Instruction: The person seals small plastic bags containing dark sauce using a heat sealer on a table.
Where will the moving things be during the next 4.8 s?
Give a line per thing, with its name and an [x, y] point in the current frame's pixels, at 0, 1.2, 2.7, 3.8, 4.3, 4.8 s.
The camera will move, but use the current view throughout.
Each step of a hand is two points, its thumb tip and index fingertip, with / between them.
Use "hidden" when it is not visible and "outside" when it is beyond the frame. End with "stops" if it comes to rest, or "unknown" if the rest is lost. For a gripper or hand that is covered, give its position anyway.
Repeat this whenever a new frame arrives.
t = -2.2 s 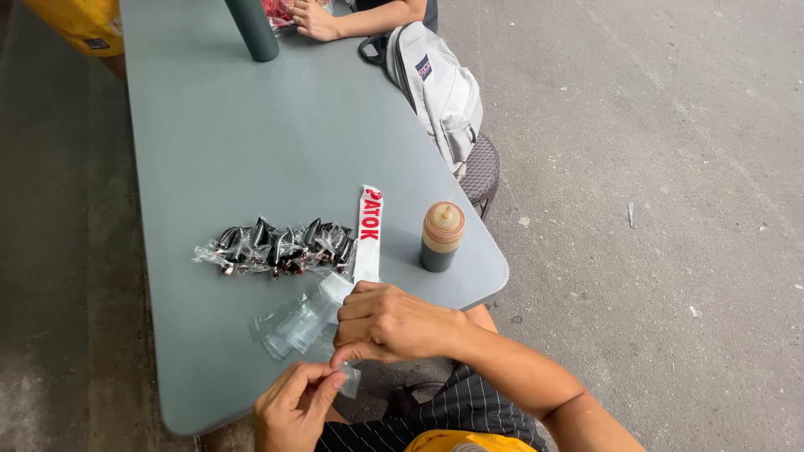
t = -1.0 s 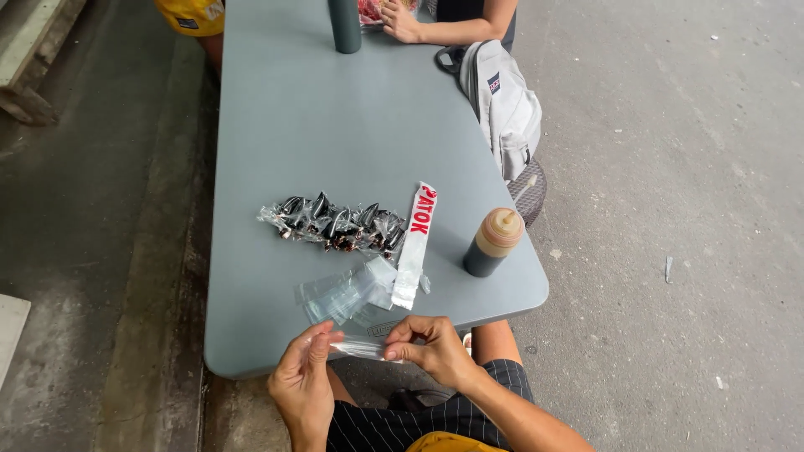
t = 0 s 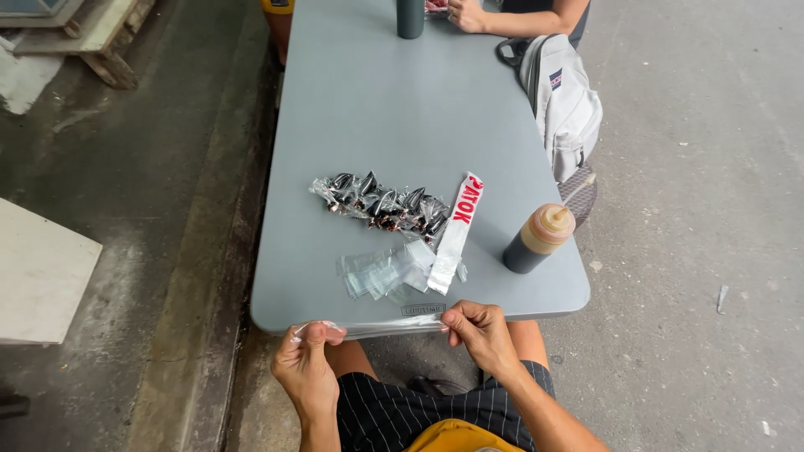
small clear plastic bag: [383, 328] [487, 324] [643, 166] [638, 151] [612, 160] [617, 208]
left hand: [316, 324]/[332, 335] [426, 347]/[434, 339] [552, 213]/[548, 199] [594, 197]/[592, 189] [582, 210]/[581, 203] [569, 223]/[569, 212]
right hand: [444, 313]/[443, 332] [521, 313]/[515, 314] [619, 174]/[623, 169] [612, 163]/[617, 167] [611, 170]/[602, 175] [565, 211]/[571, 205]

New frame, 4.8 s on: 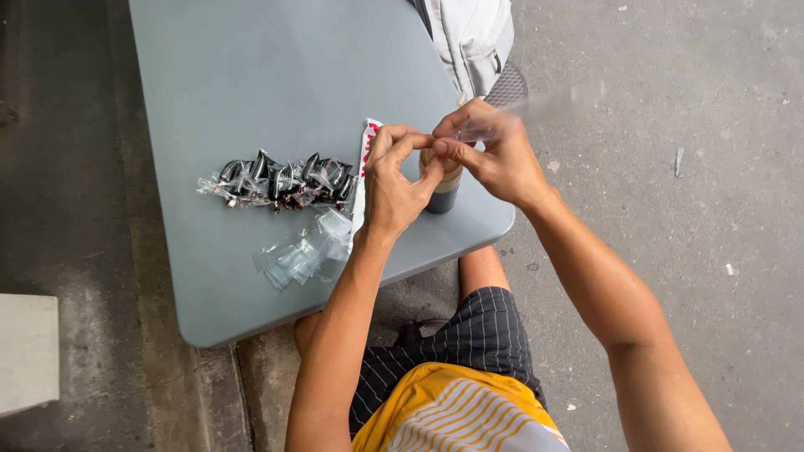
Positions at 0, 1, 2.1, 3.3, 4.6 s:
squeeze bottle of dark sauce: [442, 186] [442, 186] [442, 186] [457, 198] [387, 100]
small clear plastic bag: [484, 126] [457, 116] [442, 127] [459, 217] [404, 250]
left hand: [443, 155]/[439, 144] [438, 142]/[434, 136] [437, 145]/[436, 123] [440, 211]/[442, 203] [397, 220]/[420, 217]
right hand: [429, 146]/[436, 136] [436, 170]/[447, 141] [437, 154]/[444, 140] [459, 171]/[439, 177] [366, 11]/[386, 12]

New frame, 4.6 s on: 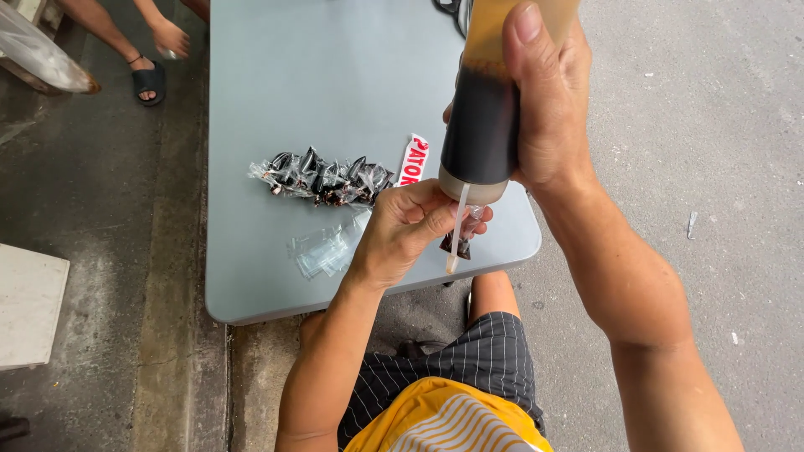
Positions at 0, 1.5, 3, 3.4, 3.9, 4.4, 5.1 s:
squeeze bottle of dark sauce: [492, 94] [481, 92] [493, 228] [485, 186] stops
small clear plastic bag: [461, 236] [452, 224] [446, 205] [411, 236] [387, 247] [363, 215] [347, 259]
left hand: [462, 207]/[478, 209] [453, 197]/[472, 195] [444, 189]/[455, 187] [403, 236]/[420, 230] [378, 279]/[392, 280] [354, 241]/[378, 260] [346, 250]/[361, 266]
right hand: [519, 14]/[503, 25] outside/[507, 16] [488, 275]/[484, 223] [457, 209]/[492, 170] [401, 223]/[396, 226] [362, 154]/[364, 164] [342, 266]/[317, 229]

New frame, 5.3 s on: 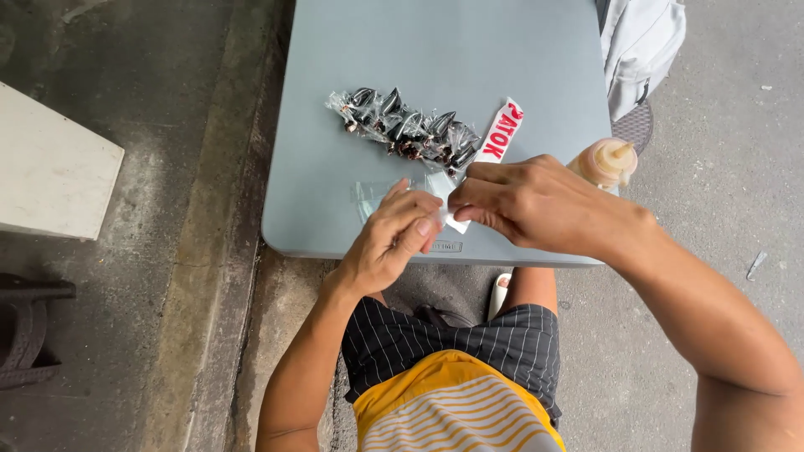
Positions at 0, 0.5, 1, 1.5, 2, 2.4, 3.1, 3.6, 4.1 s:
small clear plastic bag: [443, 213] [498, 247] [459, 223] [504, 201] [502, 209] [495, 233] [462, 206] [438, 229] [449, 241]
left hand: [428, 222]/[433, 249] [514, 251]/[521, 262] [433, 247]/[442, 271] [478, 212]/[473, 215] [496, 215]/[499, 216] [479, 268]/[474, 265] [449, 220]/[448, 216] [438, 245]/[438, 245] [437, 250]/[447, 254]
right hand: [452, 215]/[464, 209] [518, 233]/[496, 236] [460, 206]/[451, 208] [466, 235]/[448, 247] [495, 263]/[492, 264] [500, 235]/[493, 236] [483, 230]/[484, 234] [438, 261]/[436, 262] [446, 250]/[445, 246]

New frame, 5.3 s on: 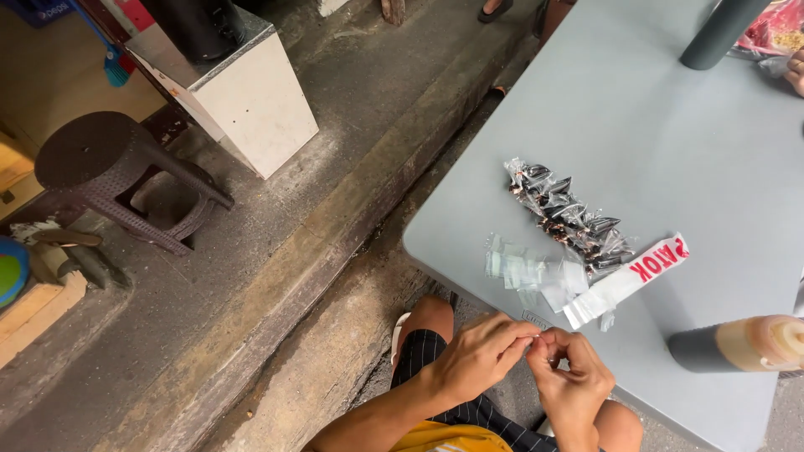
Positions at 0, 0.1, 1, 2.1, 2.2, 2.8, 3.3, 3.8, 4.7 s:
small clear plastic bag: [538, 336] [535, 335] [512, 317] [571, 164] [564, 174] stops
small clear plastic bag: hidden hidden hidden hidden hidden [538, 218] [636, 218] [661, 231] [608, 271]
left hand: [527, 337]/[534, 330] [523, 339]/[529, 331] [499, 289]/[509, 290] [464, 215]/[471, 208] [469, 218]/[476, 216] [530, 215]/[530, 211] [606, 248]/[613, 244] [597, 288]/[593, 280] [555, 327]/[543, 312]
right hand: [543, 343]/[543, 343] [541, 341]/[539, 347] [536, 332]/[534, 336] [573, 157]/[570, 159] [571, 168]/[562, 169] [534, 231]/[534, 229] [682, 174]/[680, 179] [741, 163]/[732, 176] [668, 215]/[674, 217]

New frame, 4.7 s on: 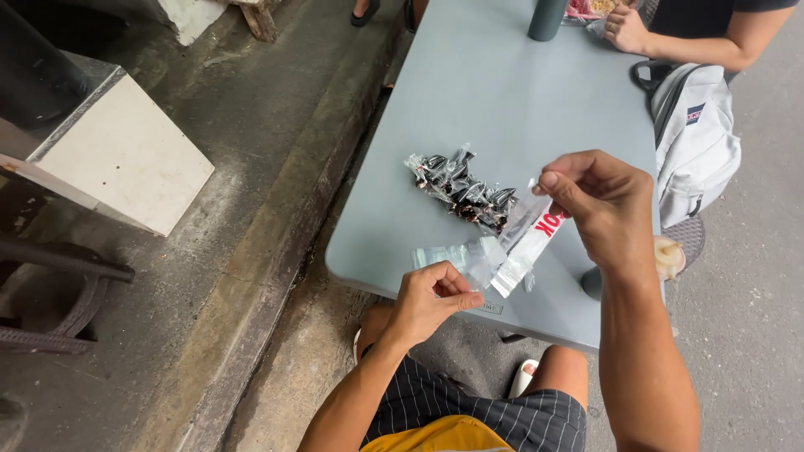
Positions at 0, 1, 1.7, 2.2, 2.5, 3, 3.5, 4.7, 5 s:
small clear plastic bag: [510, 236] [487, 314] [484, 321] [444, 319] [448, 357] [434, 348] [429, 363] [457, 376] [492, 357]
left hand: [484, 301]/[470, 291] [463, 342]/[469, 340] [481, 356]/[475, 352] [451, 339]/[459, 337] [439, 333]/[436, 331] [409, 319]/[410, 317] [393, 315]/[394, 322] [428, 333]/[431, 332] [434, 337]/[440, 320]
right hand: [540, 174]/[546, 173] [508, 283]/[500, 277] [491, 342]/[480, 338] [448, 372]/[464, 377] [456, 379]/[456, 384] [465, 393]/[465, 393] [464, 395]/[467, 397] [486, 410]/[489, 418] [504, 397]/[509, 407]

